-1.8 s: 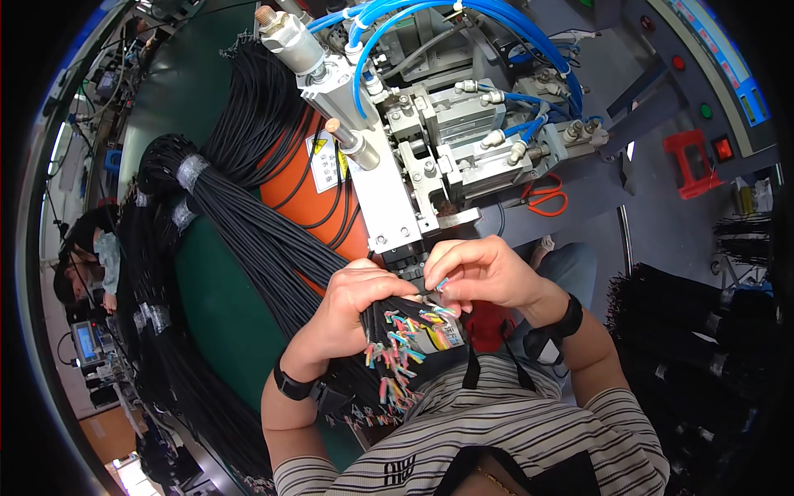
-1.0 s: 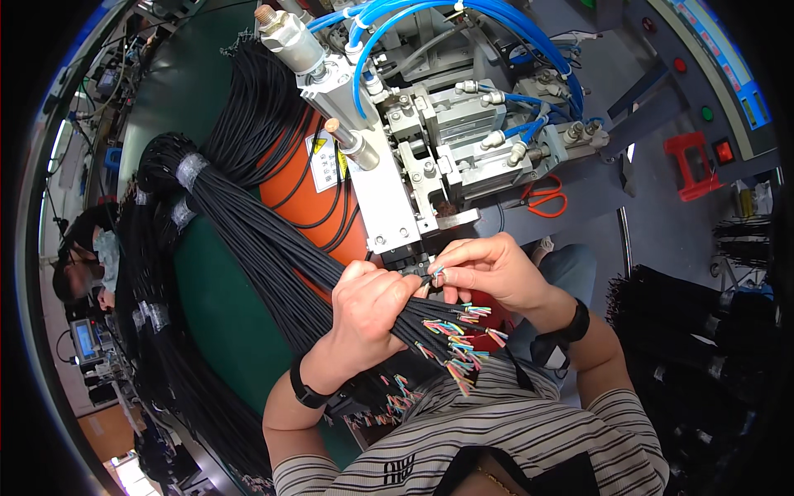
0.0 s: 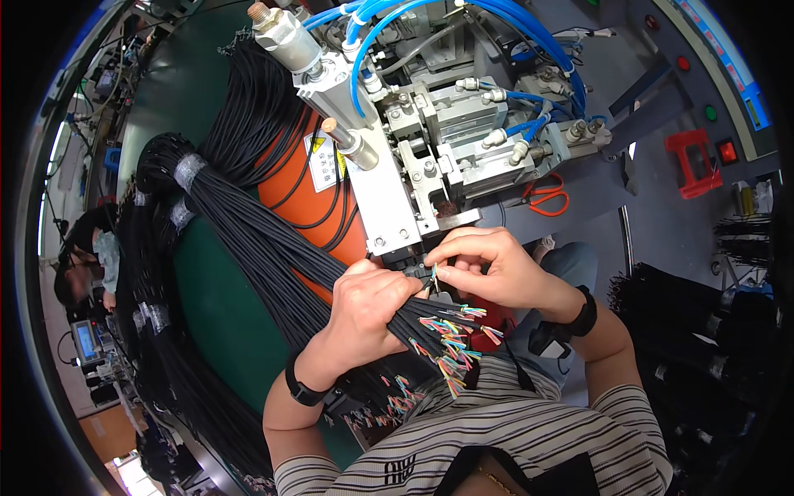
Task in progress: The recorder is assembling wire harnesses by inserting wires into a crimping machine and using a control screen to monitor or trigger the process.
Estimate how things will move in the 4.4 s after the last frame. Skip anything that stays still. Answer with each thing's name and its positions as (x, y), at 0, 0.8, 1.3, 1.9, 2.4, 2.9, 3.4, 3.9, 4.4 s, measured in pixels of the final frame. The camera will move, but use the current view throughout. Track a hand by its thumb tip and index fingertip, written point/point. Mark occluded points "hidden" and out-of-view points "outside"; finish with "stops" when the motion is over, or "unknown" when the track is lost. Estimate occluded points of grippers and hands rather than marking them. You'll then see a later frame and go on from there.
single black cable: (426, 284) (425, 285) (427, 284) (423, 265) (425, 263) (424, 262) (424, 260) hidden hidden
left hand: (423, 313)/(418, 290) (422, 323)/(417, 292) (423, 320)/(421, 295) (414, 309)/(424, 263) (416, 309)/(431, 266) (414, 302)/(432, 263) (406, 302)/(424, 261) (400, 305)/(401, 275) (424, 309)/(417, 277)
right hand: (439, 276)/(441, 271) (442, 279)/(433, 274) (439, 283)/(439, 277) (449, 265)/(448, 259) (446, 264)/(447, 258) (448, 264)/(446, 257) (443, 262)/(442, 253) (441, 292)/(433, 276) (440, 271)/(425, 261)

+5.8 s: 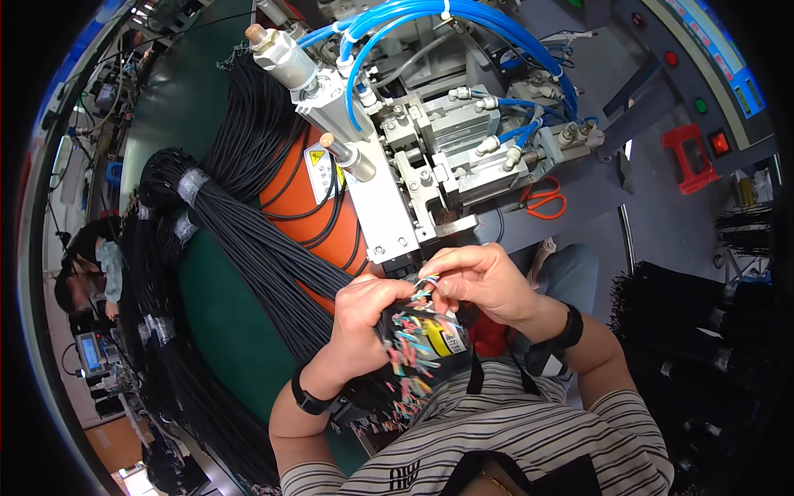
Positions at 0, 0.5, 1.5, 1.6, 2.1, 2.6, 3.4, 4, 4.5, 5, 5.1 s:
single black cable: (419, 284) (415, 289) (415, 283) (415, 283) (415, 284) (412, 286) (413, 283) (423, 271) stops
left hand: (422, 324)/(414, 295) (406, 329)/(410, 298) (428, 312)/(410, 294) (424, 311)/(413, 295) (418, 308)/(412, 295) (417, 325)/(408, 296) (411, 321)/(413, 305) (412, 317)/(425, 277) (416, 313)/(431, 272) stops
right hand: (438, 288)/(418, 270) (434, 297)/(415, 289) (431, 279)/(425, 276) (436, 279)/(426, 277) (432, 282)/(428, 277) (429, 286)/(413, 279) (433, 281)/(421, 277) (449, 279)/(451, 269) (447, 272)/(446, 264) stops

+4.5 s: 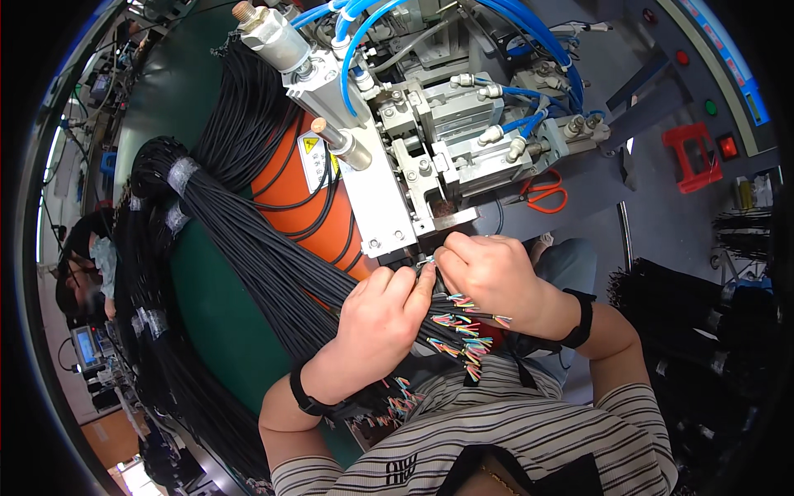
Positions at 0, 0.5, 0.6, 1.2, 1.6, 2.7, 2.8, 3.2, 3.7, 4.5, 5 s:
left hand: (412, 307)/(428, 266) (415, 307)/(429, 265) (415, 306)/(429, 264) (380, 303)/(386, 267) (411, 305)/(404, 285) (417, 311)/(425, 277) (418, 307)/(421, 279) (421, 303)/(414, 285) (419, 308)/(417, 285) (422, 309)/(418, 280) (408, 306)/(421, 267)
right hand: (445, 266)/(444, 257) (444, 268)/(445, 260) (447, 265)/(448, 257) (450, 264)/(445, 252) (432, 280)/(419, 263) (430, 285)/(418, 269) (430, 293)/(415, 268) (441, 273)/(421, 251) (435, 273)/(419, 268) (441, 269)/(448, 269) (445, 267)/(445, 263)

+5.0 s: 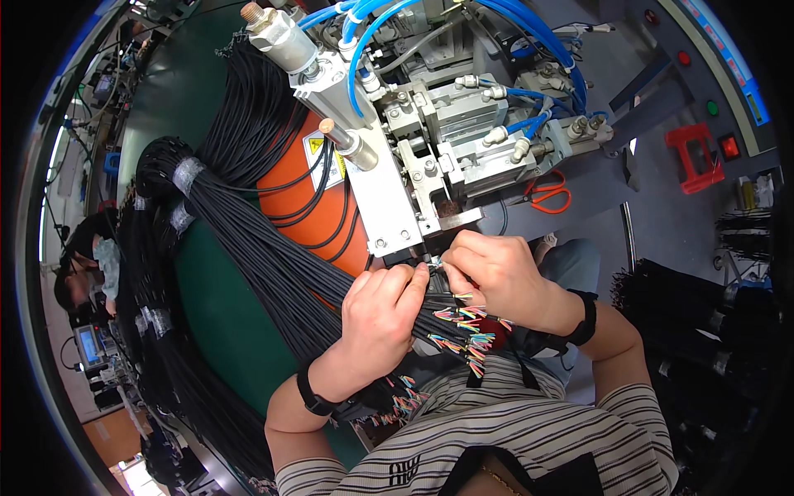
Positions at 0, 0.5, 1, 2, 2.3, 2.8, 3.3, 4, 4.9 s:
bundle of black cables with colored wire ends: (277, 263) (276, 263) (277, 263) (269, 261) (274, 263) (273, 262) (271, 258) (258, 246) (264, 244)
left hand: (413, 305)/(426, 267) (415, 303)/(434, 266) (420, 298)/(436, 260) (381, 310)/(391, 269) (411, 315)/(418, 277) (424, 301)/(419, 274) (418, 296)/(411, 286) (407, 300)/(402, 295) (426, 308)/(415, 294)
right hand: (450, 266)/(450, 262) (447, 263)/(448, 256) (448, 260)/(451, 255) (448, 260)/(449, 250) (440, 273)/(432, 259) (424, 278)/(418, 257) (433, 277)/(414, 269) (729, 104)/(731, 71) (698, 47)/(693, 21)

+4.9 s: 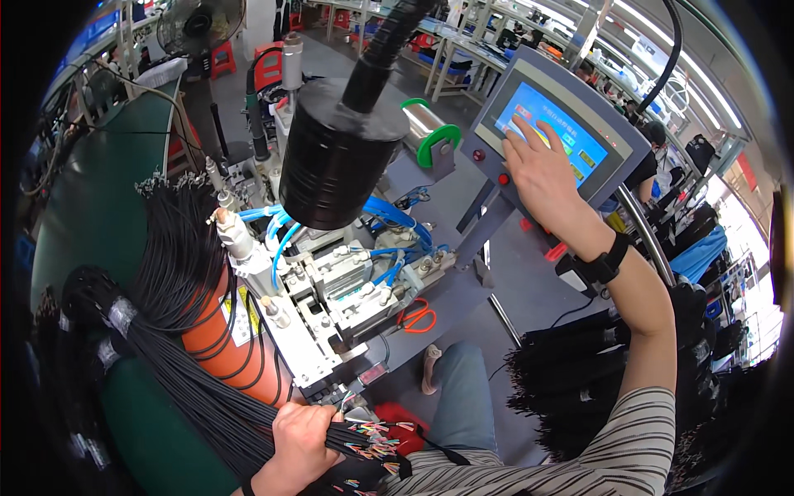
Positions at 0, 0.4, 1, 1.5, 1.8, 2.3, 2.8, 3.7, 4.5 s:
bundle of black cables with colored wire ends: (200, 389) (197, 401) (210, 397) (211, 399) (212, 399) (215, 401) (218, 398) (211, 393) (213, 408)
right hand: (513, 162)/(510, 142) (455, 250)/(446, 236) (352, 401)/(335, 402) (348, 398)/(336, 398) (350, 398)/(338, 398) (349, 394)/(341, 391) (334, 465)/(319, 451) (341, 480)/(327, 470) (353, 396)/(337, 385)

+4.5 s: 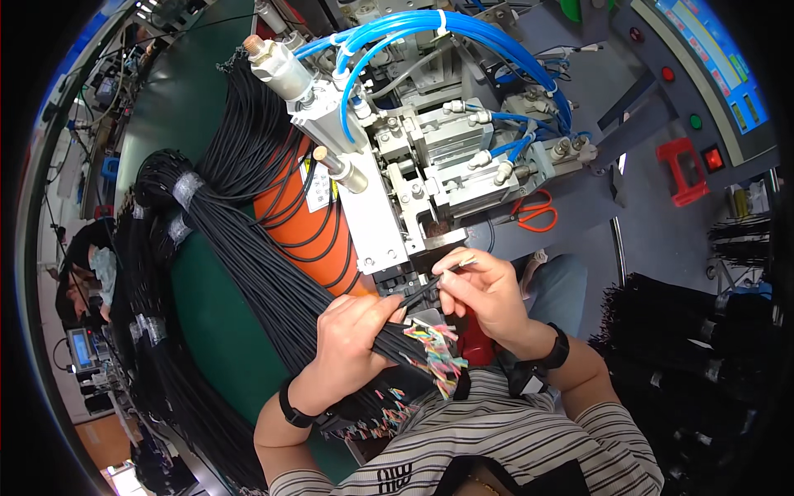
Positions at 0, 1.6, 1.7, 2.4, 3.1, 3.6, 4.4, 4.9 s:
bundle of black cables with colored wire ends: (267, 281) (270, 278) (270, 278) (269, 279) (271, 276) (265, 273) (254, 269) (256, 264)
single black cable: (418, 295) (413, 297) (413, 297) (415, 281) (418, 278) hidden hidden hidden
left hand: (405, 328)/(403, 299) (413, 324)/(407, 306) (414, 324)/(407, 305) (403, 319)/(413, 282) (409, 316)/(421, 281) (373, 317)/(378, 289) (360, 319)/(369, 291) (365, 311)/(372, 293)
right hand: (436, 290)/(422, 271) (434, 292)/(415, 284) (433, 294)/(415, 288) (436, 284)/(439, 277) (435, 279)/(437, 268) (434, 278)/(437, 266) (482, 281)/(475, 256) (729, 79)/(717, 50)

